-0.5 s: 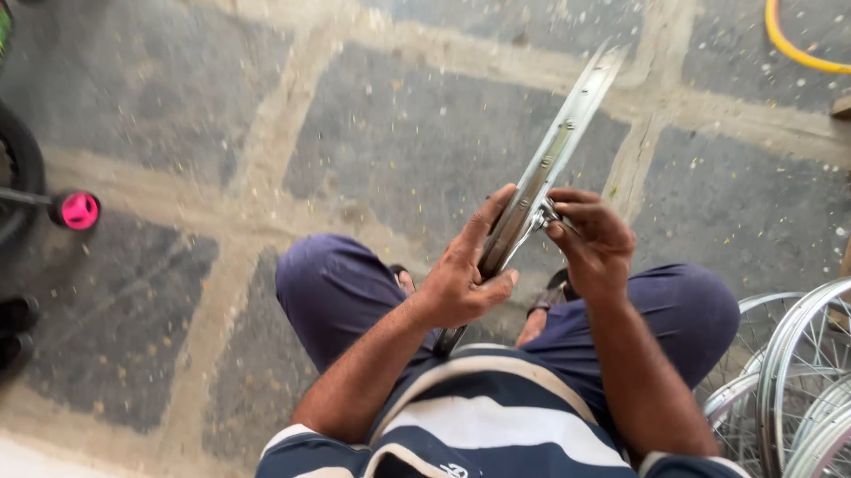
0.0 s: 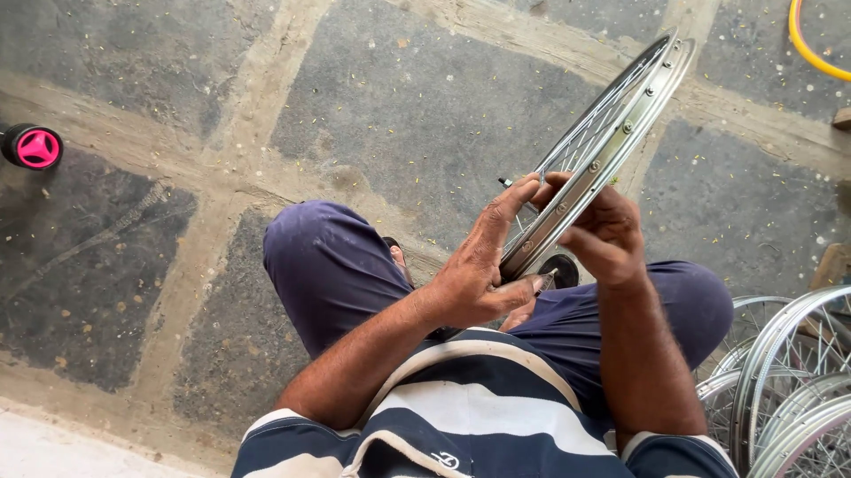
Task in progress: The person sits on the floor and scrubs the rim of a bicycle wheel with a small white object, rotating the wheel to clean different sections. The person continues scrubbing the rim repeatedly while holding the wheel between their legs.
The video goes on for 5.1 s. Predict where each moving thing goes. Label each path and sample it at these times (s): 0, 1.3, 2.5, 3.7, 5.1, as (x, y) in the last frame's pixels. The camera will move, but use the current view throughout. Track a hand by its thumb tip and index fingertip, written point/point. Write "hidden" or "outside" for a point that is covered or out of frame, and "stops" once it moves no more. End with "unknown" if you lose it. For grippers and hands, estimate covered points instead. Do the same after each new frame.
left hand: (533, 284)/(528, 183) (530, 282)/(524, 187) (538, 280)/(525, 185) (538, 282)/(522, 186) (504, 293)/(517, 222)
right hand: (566, 232)/(559, 182) (539, 236)/(534, 205) (558, 213)/(562, 194) (565, 233)/(549, 193) (568, 201)/(560, 181)

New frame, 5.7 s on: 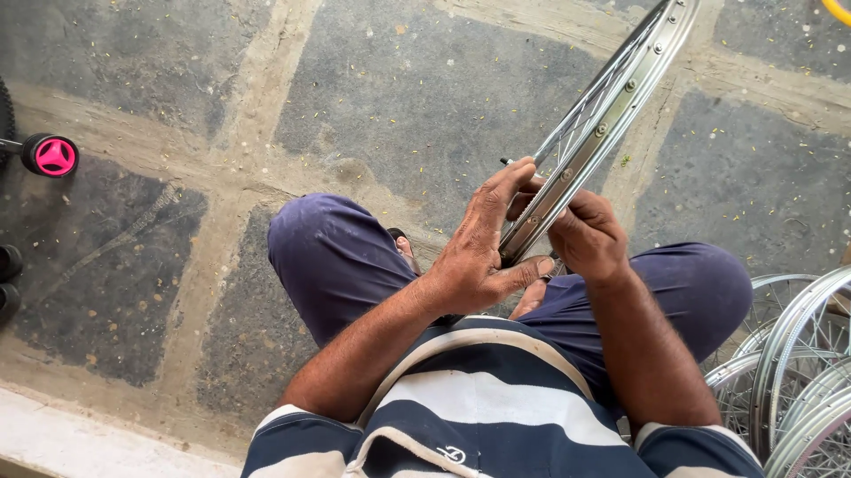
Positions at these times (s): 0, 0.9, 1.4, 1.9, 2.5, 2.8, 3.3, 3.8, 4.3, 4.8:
silver spoked bicycle wheel: (598, 126) (592, 127) (587, 133) (585, 127) (569, 173) (558, 165) (559, 180) (566, 183) (587, 168) (552, 167)
small white scrubbing object: hidden hidden hidden hidden hidden hidden (581, 148) (587, 170) (594, 191) hidden
left hand: (549, 268)/(524, 167) (544, 271)/(515, 169) (540, 270)/(512, 170) (544, 266)/(516, 167) (556, 246)/(525, 129) (626, 116)/outside (539, 238)/(549, 121) (537, 265)/(551, 165) (553, 252)/(561, 150) (494, 193)/(512, 178)
right hand: (563, 214)/(534, 190) (545, 222)/(523, 194) (503, 222)/(547, 217) (545, 220)/(515, 193) (521, 245)/(517, 205) (518, 200)/(505, 194) (579, 172)/(582, 150) (570, 178)/(538, 157) (554, 170)/(593, 169) (537, 239)/(572, 194)

